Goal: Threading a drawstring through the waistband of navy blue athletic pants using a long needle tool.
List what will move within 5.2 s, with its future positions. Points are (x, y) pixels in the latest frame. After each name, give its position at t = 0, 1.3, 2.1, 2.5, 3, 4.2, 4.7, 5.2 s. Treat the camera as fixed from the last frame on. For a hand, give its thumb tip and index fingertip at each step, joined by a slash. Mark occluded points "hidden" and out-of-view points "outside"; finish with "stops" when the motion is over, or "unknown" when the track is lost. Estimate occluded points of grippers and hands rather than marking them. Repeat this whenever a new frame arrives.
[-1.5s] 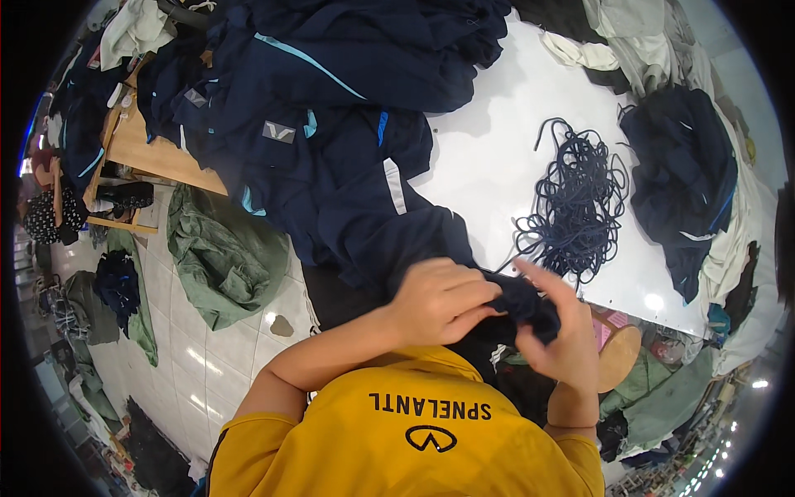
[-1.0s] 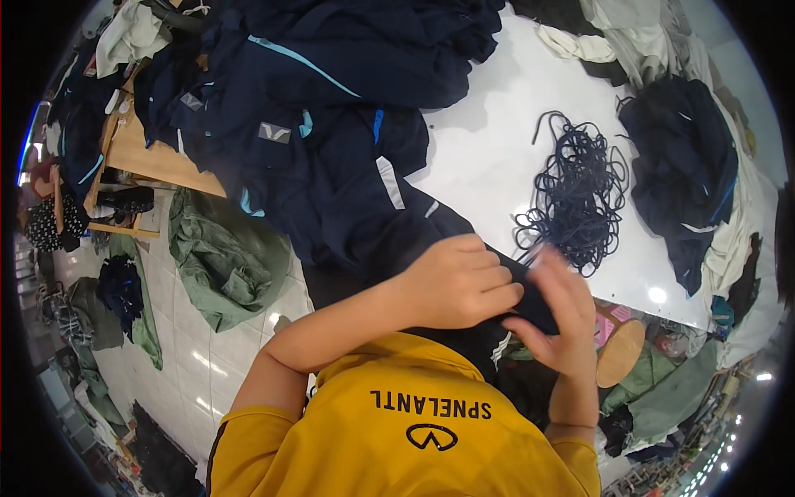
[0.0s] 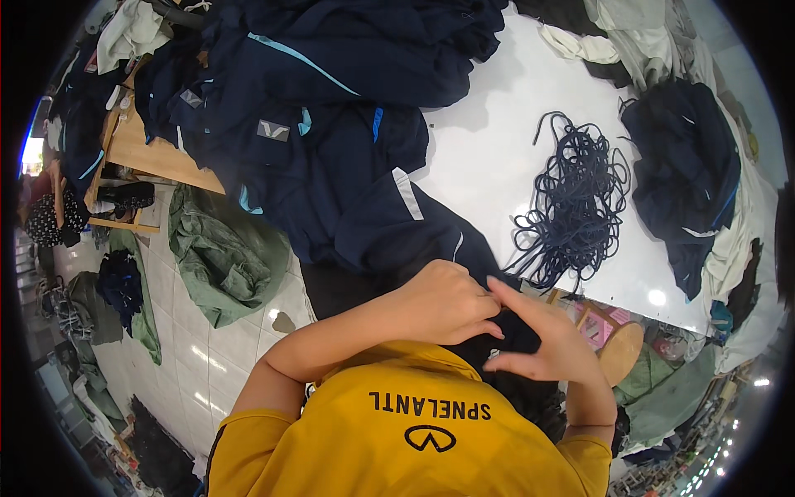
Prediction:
navy pants with white stripe: (410, 236) (415, 238) (437, 264) (432, 250) (481, 226) (473, 210) (474, 209) (472, 203)
long metal needle tool: hidden hidden hidden (382, 205) (152, 235) (352, 182) (360, 184) (364, 193)
navy drawstring: hidden hidden hidden hidden (358, 221) (428, 215) (446, 204) (449, 229)
left hand: (493, 334)/(470, 315) (465, 291)/(454, 297) (388, 211)/(440, 200) (393, 222)/(429, 226) (83, 263)/(95, 270) (288, 153)/(295, 134) (298, 153)/(307, 137) (299, 161)/(308, 139)
right hand: (490, 364)/(494, 282) (512, 303)/(524, 303) (491, 252)/(493, 257) (451, 316)/(497, 212) (606, 215)/(624, 198) (409, 239)/(402, 206) (423, 234)/(419, 223) (424, 235)/(418, 220)

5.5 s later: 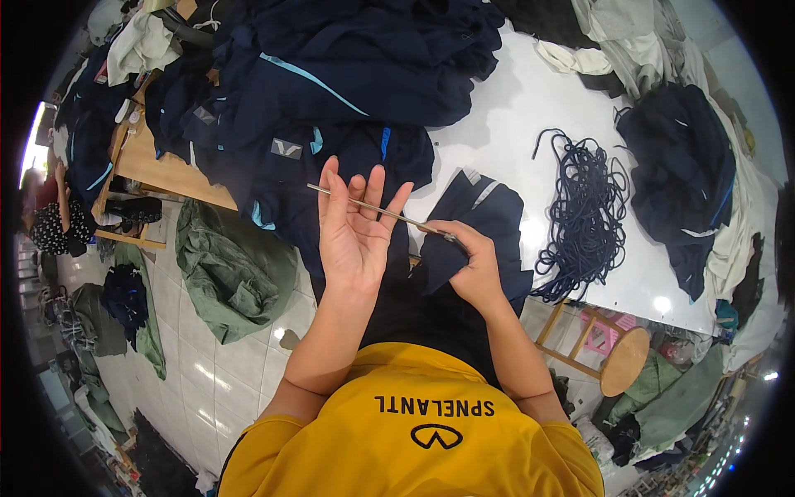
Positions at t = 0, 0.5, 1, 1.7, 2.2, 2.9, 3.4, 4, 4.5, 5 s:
navy pants with white stripe: (478, 217) (476, 220) (459, 228) (444, 299) (711, 182) (688, 175) stops
long metal needle tool: (379, 209) (364, 241) hidden hidden hidden (401, 279) (421, 276) hidden hidden hidden
navy drawstring: hidden hidden hidden hidden hidden (578, 177) (537, 207) (580, 240) (485, 251) (497, 235)
left hand: (325, 181)/(333, 161) (285, 194)/(296, 168) (386, 173)/(382, 163) (451, 403)/(489, 368) (414, 302)/(420, 231) (410, 290)/(424, 271) (445, 285)/(459, 244) (461, 311)/(465, 311) (469, 285)/(476, 290) (420, 238)/(436, 216)
right hand: (431, 253)/(426, 225) (461, 244)/(451, 214) (534, 221)/(533, 181) (408, 270)/(388, 224) (738, 181)/(756, 178) (573, 170)/(576, 170) (558, 224)/(556, 207) (584, 223)/(578, 209) (498, 250)/(481, 227) (587, 239)/(590, 216)

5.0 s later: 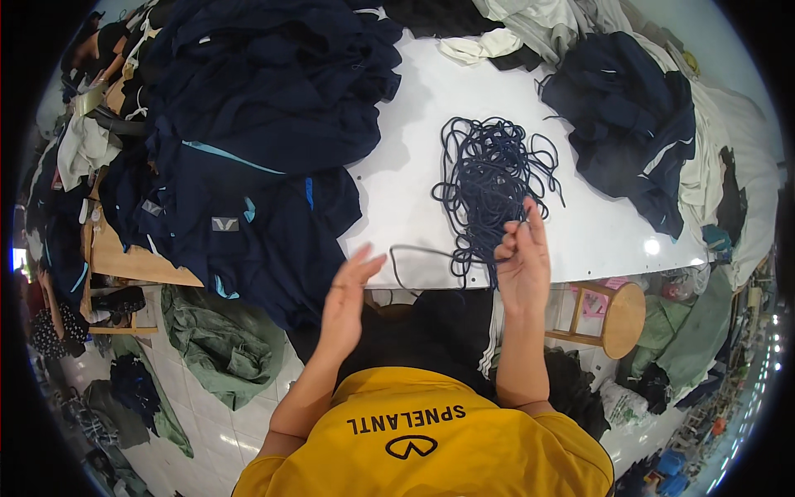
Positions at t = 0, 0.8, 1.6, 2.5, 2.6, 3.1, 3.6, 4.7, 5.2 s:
navy pants with light blue stripe: (263, 128) (263, 128) (263, 128) (263, 128) (263, 128) (263, 128) (263, 128) (249, 143) (229, 352)
long metal needle tool: hidden (340, 263) (340, 266) (336, 269) (337, 269) (348, 273) (357, 287) (491, 201) hidden
navy drawstring: (429, 252) (402, 264) (400, 268) (399, 271) (399, 271) (395, 274) (388, 281) (468, 281) hidden
left hand: (354, 277)/(367, 251) (275, 265)/(293, 233) (274, 269)/(293, 240) (275, 272)/(291, 242) (276, 271)/(293, 242) (297, 271)/(302, 243) (325, 285)/(323, 249) (269, 145)/(261, 143) unknown
right hand: (525, 227)/(524, 202) (412, 270)/(411, 267) (414, 273)/(408, 267) (414, 274)/(409, 266) (413, 275)/(408, 267) (420, 259)/(406, 251) (418, 264)/(409, 260) (480, 244)/(491, 214) (442, 266)/(465, 217)

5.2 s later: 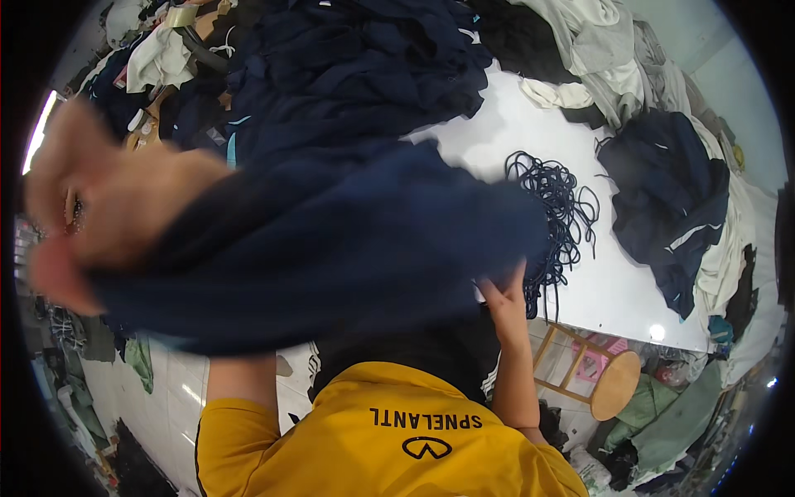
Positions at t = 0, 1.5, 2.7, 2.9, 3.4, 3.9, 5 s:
navy pants with light blue stripe: (348, 242) (383, 232) (312, 258) (348, 255) (382, 259) (374, 270) (371, 275)
long metal needle tool: hidden (476, 246) (290, 200) (416, 205) (592, 224) (436, 274) (418, 275)
navy drawstring: hidden hidden hidden (430, 193) (480, 254) hidden hidden
left hand: (50, 239)/(72, 175) (382, 207)/(384, 223) (444, 310)/(458, 293) (449, 279)/(437, 249) (395, 252)/(381, 225) (384, 248)/(393, 249) (380, 241)/(384, 254)
right hand: (480, 275)/(511, 238) (474, 283)/(478, 266) (341, 296)/(323, 239) (443, 180)/(448, 143) (557, 244)/(587, 227) (472, 290)/(457, 277) (450, 284)/(441, 277)

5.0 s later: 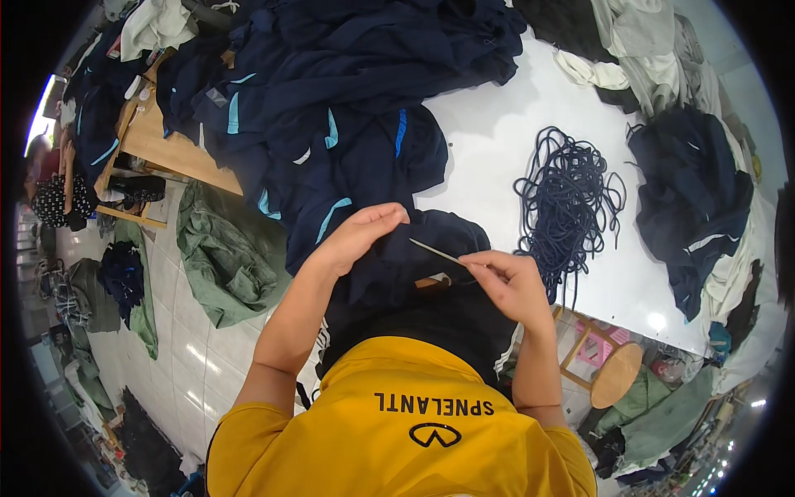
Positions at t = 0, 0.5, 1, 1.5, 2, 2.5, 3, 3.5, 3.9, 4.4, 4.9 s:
navy pants with light blue stripe: (391, 255) (375, 247) (377, 257) (374, 254) (372, 245) (417, 241) (433, 256) (400, 252) (394, 243) (390, 241) (419, 271)
long metal needle tool: (441, 255) (466, 236) (424, 248) (442, 286) (471, 297) hidden hidden hidden hidden hidden hidden
left hand: (401, 214)/(405, 229) (325, 183)/(346, 171) (370, 222)/(382, 187) (398, 274)/(430, 223) (420, 306)/(395, 290) (457, 318)/(471, 305) (338, 254)/(363, 202) (415, 306)/(404, 288) (428, 314)/(419, 294) (429, 311)/(425, 305) (338, 229)/(347, 214)
right hand: (475, 267)/(466, 259) (492, 256)/(479, 246) (459, 272)/(449, 256) (463, 284)/(446, 285) (461, 323)/(450, 249) (487, 261)/(490, 244) (547, 278)/(563, 292) (476, 303)/(490, 302) (450, 316)/(460, 294) (428, 317)/(429, 272) (531, 288)/(539, 284)

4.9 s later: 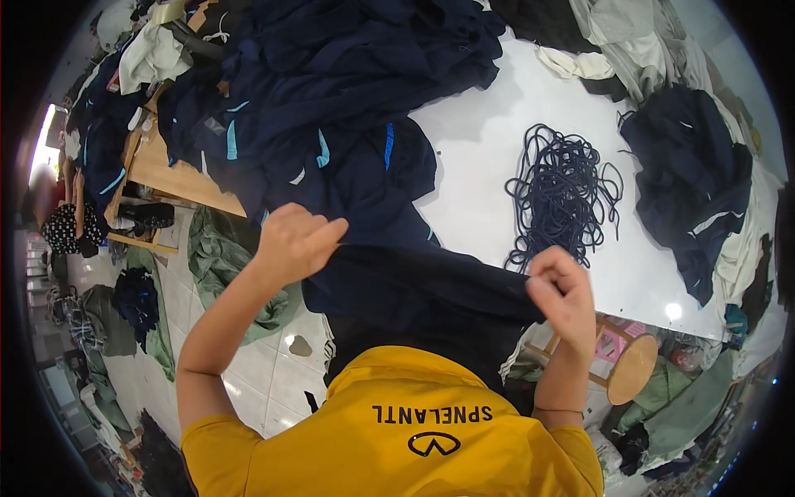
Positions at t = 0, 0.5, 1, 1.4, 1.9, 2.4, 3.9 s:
navy pants with light blue stripe: (410, 273) (422, 261) (411, 259) (425, 268) (402, 250) (376, 259) (414, 264)
left hand: (333, 239)/(339, 224) (414, 272)/(404, 259) (405, 300)/(404, 289) (401, 312)/(411, 294) (436, 307)/(410, 298) (289, 223)/(292, 203) (422, 278)/(433, 261)
right hand: (523, 282)/(531, 278) (514, 262)/(528, 250) (490, 260)/(511, 262) (590, 251)/(591, 256) (473, 289)/(483, 260) (464, 307)/(444, 257) (498, 279)/(491, 266)

